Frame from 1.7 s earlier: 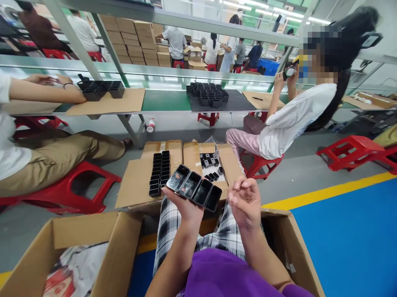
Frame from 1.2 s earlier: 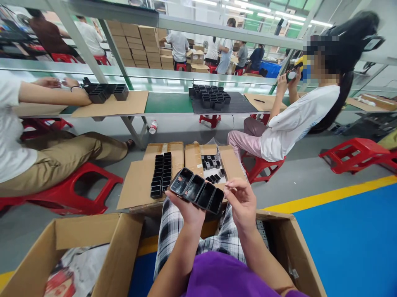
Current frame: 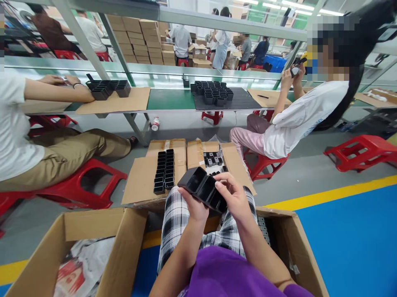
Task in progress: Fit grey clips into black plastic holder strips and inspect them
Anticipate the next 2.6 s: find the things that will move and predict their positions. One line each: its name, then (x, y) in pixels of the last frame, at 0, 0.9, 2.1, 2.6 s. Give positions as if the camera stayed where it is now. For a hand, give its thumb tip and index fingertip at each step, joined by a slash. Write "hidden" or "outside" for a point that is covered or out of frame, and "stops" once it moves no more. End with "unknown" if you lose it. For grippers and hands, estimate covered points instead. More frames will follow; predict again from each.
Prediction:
row of four black plastic holders: (203, 190) (212, 191) (217, 189) (179, 206)
left hand: (173, 184)/(195, 169) (188, 175)/(208, 173) (197, 176)/(214, 176) (161, 187)/(182, 184)
right hand: (215, 184)/(212, 180) (216, 180)/(216, 171) (211, 183)/(214, 169) (176, 186)/(176, 181)

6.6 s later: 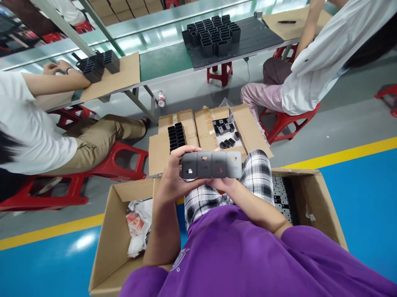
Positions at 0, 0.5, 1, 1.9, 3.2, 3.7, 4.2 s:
row of four black plastic holders: (212, 165) (211, 162) (215, 170) (267, 168) (120, 70) (122, 64) hidden
left hand: (209, 180)/(194, 150) (209, 175)/(197, 148) (226, 183)/(224, 156) (192, 170)/(190, 166) unknown
right hand: (203, 156)/(198, 161) (209, 154)/(201, 157) (210, 162)/(208, 167) (279, 161)/(264, 162) (121, 75)/(117, 64) (119, 64)/(115, 57) (129, 76)/(130, 75)

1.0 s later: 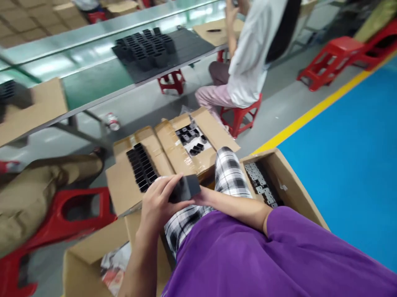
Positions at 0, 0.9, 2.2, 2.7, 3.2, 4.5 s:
row of four black plastic holders: (183, 189) (233, 167) (40, 104) (42, 96) hidden hidden
left hand: (196, 200)/(185, 173) (167, 193)/(163, 189) unknown
right hand: (177, 182)/(177, 187) (240, 158)/(230, 162) (43, 109)/(32, 97) (37, 97)/(29, 89) (52, 110)/(55, 109) (196, 142)/(199, 142)

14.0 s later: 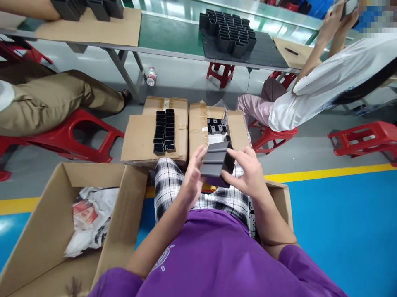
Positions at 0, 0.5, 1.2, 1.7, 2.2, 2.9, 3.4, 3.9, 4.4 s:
row of three black plastic holders: (216, 163) (211, 171) (206, 160) (201, 157) (202, 163) (205, 163) (204, 162) (205, 165) (206, 169)
left hand: (190, 171)/(205, 145) (200, 152)/(216, 153) (184, 144)/(207, 148) (177, 146)/(203, 144) (173, 145)/(201, 145) (176, 150)/(203, 143) (176, 147)/(205, 143) (177, 149)/(204, 139) (178, 147)/(208, 141)
right hand: (222, 169)/(222, 153) (207, 183)/(208, 160) (225, 188)/(221, 179) (221, 191)/(220, 177) (222, 192)/(227, 171) (212, 198)/(205, 184) (214, 195)/(205, 187) (218, 195)/(212, 178) (225, 187)/(225, 162)

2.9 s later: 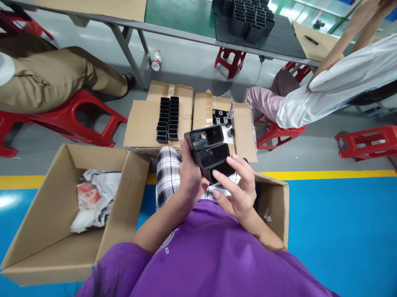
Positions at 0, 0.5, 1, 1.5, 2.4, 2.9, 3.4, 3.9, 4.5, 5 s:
row of three black plastic holders: (211, 153) (210, 152) (212, 155) (214, 160) (216, 155) (214, 158) (210, 162) (169, 130) (156, 109) (152, 104)
left hand: (180, 139)/(209, 132) (181, 135)/(211, 133) (181, 137)/(210, 129) (184, 135)/(215, 131) (196, 142)/(215, 134) (197, 136)/(217, 137) (197, 145)/(210, 148) (170, 161)/(169, 154) (168, 160)/(168, 156) (168, 153)/(166, 152)
right hand: (216, 190)/(210, 175) (218, 187)/(210, 178) (222, 187)/(219, 169) (230, 180)/(234, 154) (223, 178)/(223, 156) (216, 166)/(213, 143) (210, 166)/(208, 153) (169, 130)/(168, 124) (157, 106)/(158, 102) (226, 136)/(229, 131)

